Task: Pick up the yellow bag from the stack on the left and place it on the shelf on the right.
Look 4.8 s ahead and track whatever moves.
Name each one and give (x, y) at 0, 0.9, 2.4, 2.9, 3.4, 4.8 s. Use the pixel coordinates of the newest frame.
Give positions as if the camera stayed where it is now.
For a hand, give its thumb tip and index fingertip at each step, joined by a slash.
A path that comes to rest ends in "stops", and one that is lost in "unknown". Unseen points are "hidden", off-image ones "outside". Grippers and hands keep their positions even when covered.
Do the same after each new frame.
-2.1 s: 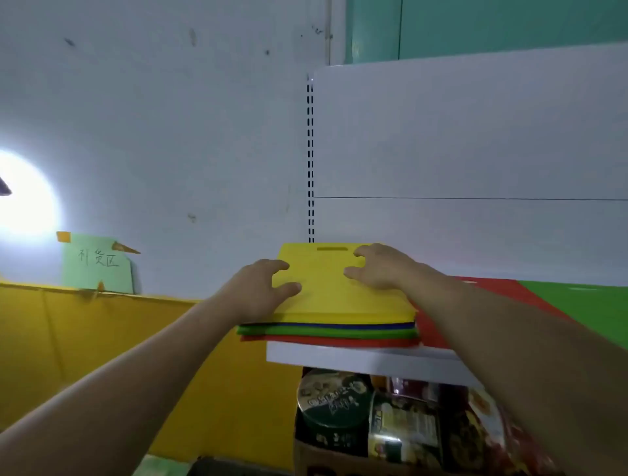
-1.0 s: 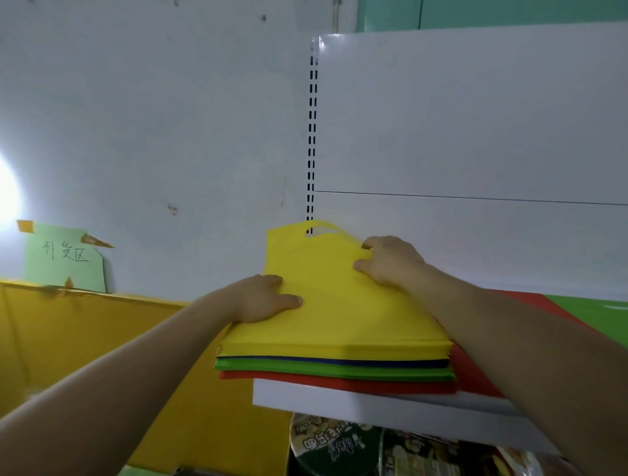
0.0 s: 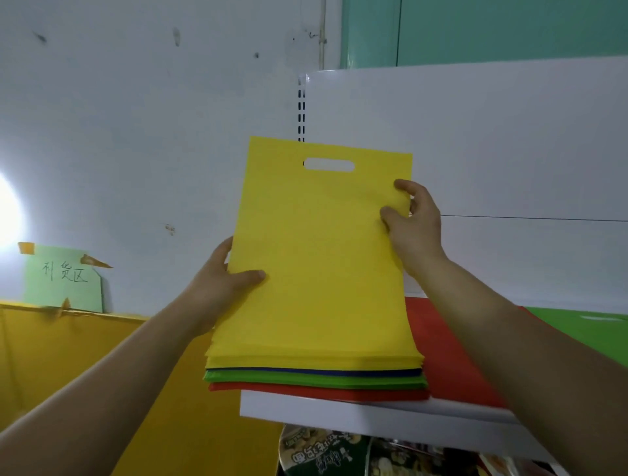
yellow bag with cut-out handle: (320, 250) (382, 245) hidden hidden hidden outside
left hand: (269, 271)/(249, 236) (307, 269)/(299, 220) unknown
right hand: (387, 207)/(396, 178) (477, 198)/(502, 150) unknown

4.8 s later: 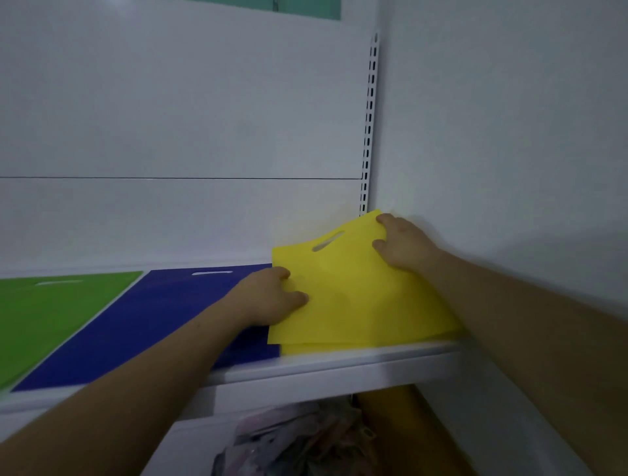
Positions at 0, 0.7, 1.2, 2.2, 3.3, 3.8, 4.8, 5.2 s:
yellow bag with cut-out handle: (348, 290) (345, 295) (346, 293) (342, 274) stops
left hand: (308, 291)/(288, 266) (334, 330)/(313, 296) (335, 351)/(319, 311) (273, 319)/(260, 298) outside unknown
right hand: (373, 239)/(379, 217) (353, 279)/(366, 265) (353, 283)/(370, 272) (344, 288)/(360, 274) outside/(31, 260) outside outside outside

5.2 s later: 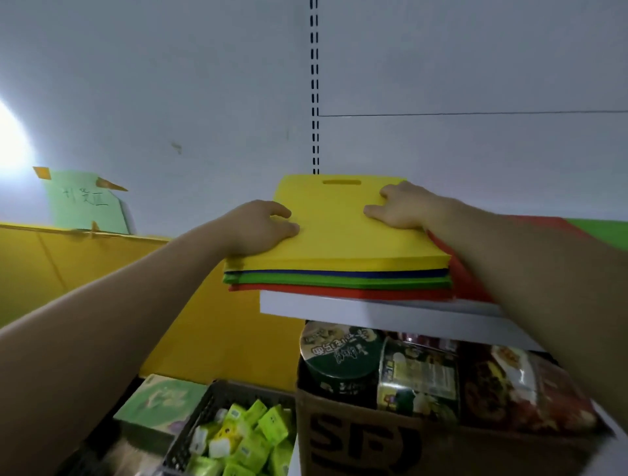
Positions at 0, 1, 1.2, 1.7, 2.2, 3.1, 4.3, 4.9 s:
yellow bag with cut-out handle: (336, 220) (333, 207) (341, 215) (327, 152) (318, 103) hidden hidden hidden
left hand: (301, 221)/(291, 210) (306, 224)/(292, 214) (307, 225)/(292, 213) (269, 187)/(248, 165) (244, 171)/(230, 122) unknown
right hand: (363, 207)/(384, 191) (382, 163)/(396, 153) (384, 175)/(409, 157) (392, 98)/(401, 55) (466, 18)/outside unknown

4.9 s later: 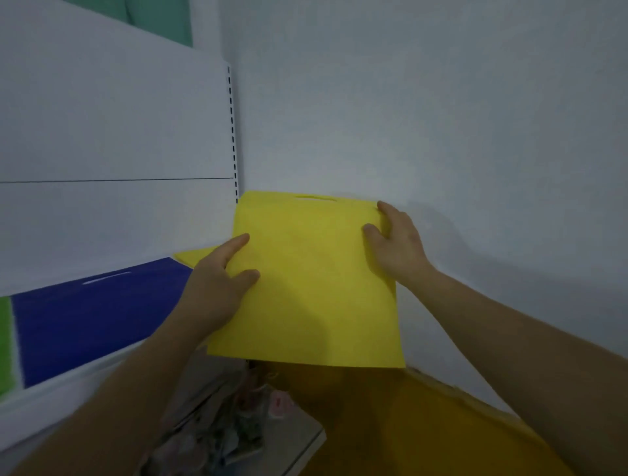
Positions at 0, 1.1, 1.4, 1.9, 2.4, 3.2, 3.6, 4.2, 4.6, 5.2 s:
yellow bag with cut-out handle: (309, 277) (258, 256) (252, 265) (250, 267) (249, 267) (250, 266) (250, 266) (249, 255) stops
left hand: (254, 262)/(245, 225) (243, 253)/(214, 234) (246, 267)/(216, 253) (253, 262)/(218, 256) (266, 268)/(233, 260) (273, 278)/(243, 265) (279, 283)/(249, 266) (257, 276)/(228, 257) (53, 363)/outside unknown
right hand: (367, 221)/(380, 200) (271, 210)/(271, 193) (263, 225)/(263, 211) (257, 250)/(260, 244) (253, 248)/(256, 245) (255, 250)/(258, 246) (255, 251)/(259, 247) (235, 242)/(241, 233) (63, 275)/(80, 252) unknown

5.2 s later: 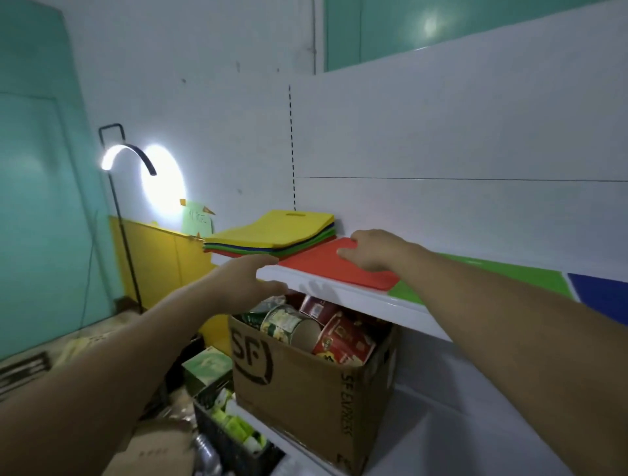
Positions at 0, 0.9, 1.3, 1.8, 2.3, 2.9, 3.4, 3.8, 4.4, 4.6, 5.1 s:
yellow bag with cut-out handle: (275, 229) (275, 229) (275, 229) (271, 233) (265, 223) (258, 208) (245, 202) (253, 205) (308, 240) (379, 318) hidden
left hand: (290, 282)/(280, 253) (243, 229)/(241, 216) (244, 229)/(249, 222) (245, 230)/(251, 225) (245, 231)/(248, 222) (230, 215)/(234, 204) (220, 208)/(224, 190) (232, 201)/(238, 182) (288, 230)/(304, 195) (343, 277)/(371, 229) outside
right hand: (337, 249)/(353, 235) (291, 222)/(308, 214) (295, 225)/(319, 218) (300, 225)/(316, 212) (297, 209)/(298, 190) (297, 197)/(298, 182) (281, 185)/(290, 161) (303, 182)/(313, 156) (409, 194)/(449, 127) outside unknown

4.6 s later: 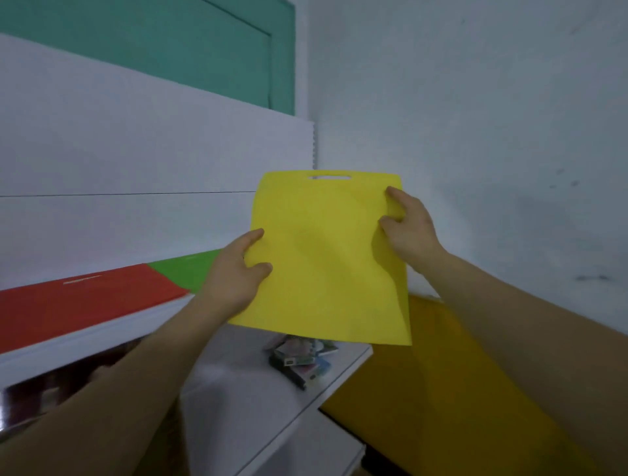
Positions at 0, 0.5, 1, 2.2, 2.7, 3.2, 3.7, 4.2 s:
yellow bag with cut-out handle: (327, 255) (420, 268) (401, 236) (353, 225) (349, 236) (353, 234) stops
left hand: (268, 260)/(261, 226) (378, 261)/(371, 237) (370, 234)/(366, 217) (337, 229)/(323, 218) (344, 240)/(327, 236) (360, 245)/(343, 238) stops
right hand: (383, 216)/(389, 186) (469, 236)/(479, 216) (434, 215)/(446, 199) (354, 209)/(353, 195) (343, 228)/(338, 224) (339, 234)/(338, 234) (340, 234)/(337, 232) (336, 231)/(334, 227)

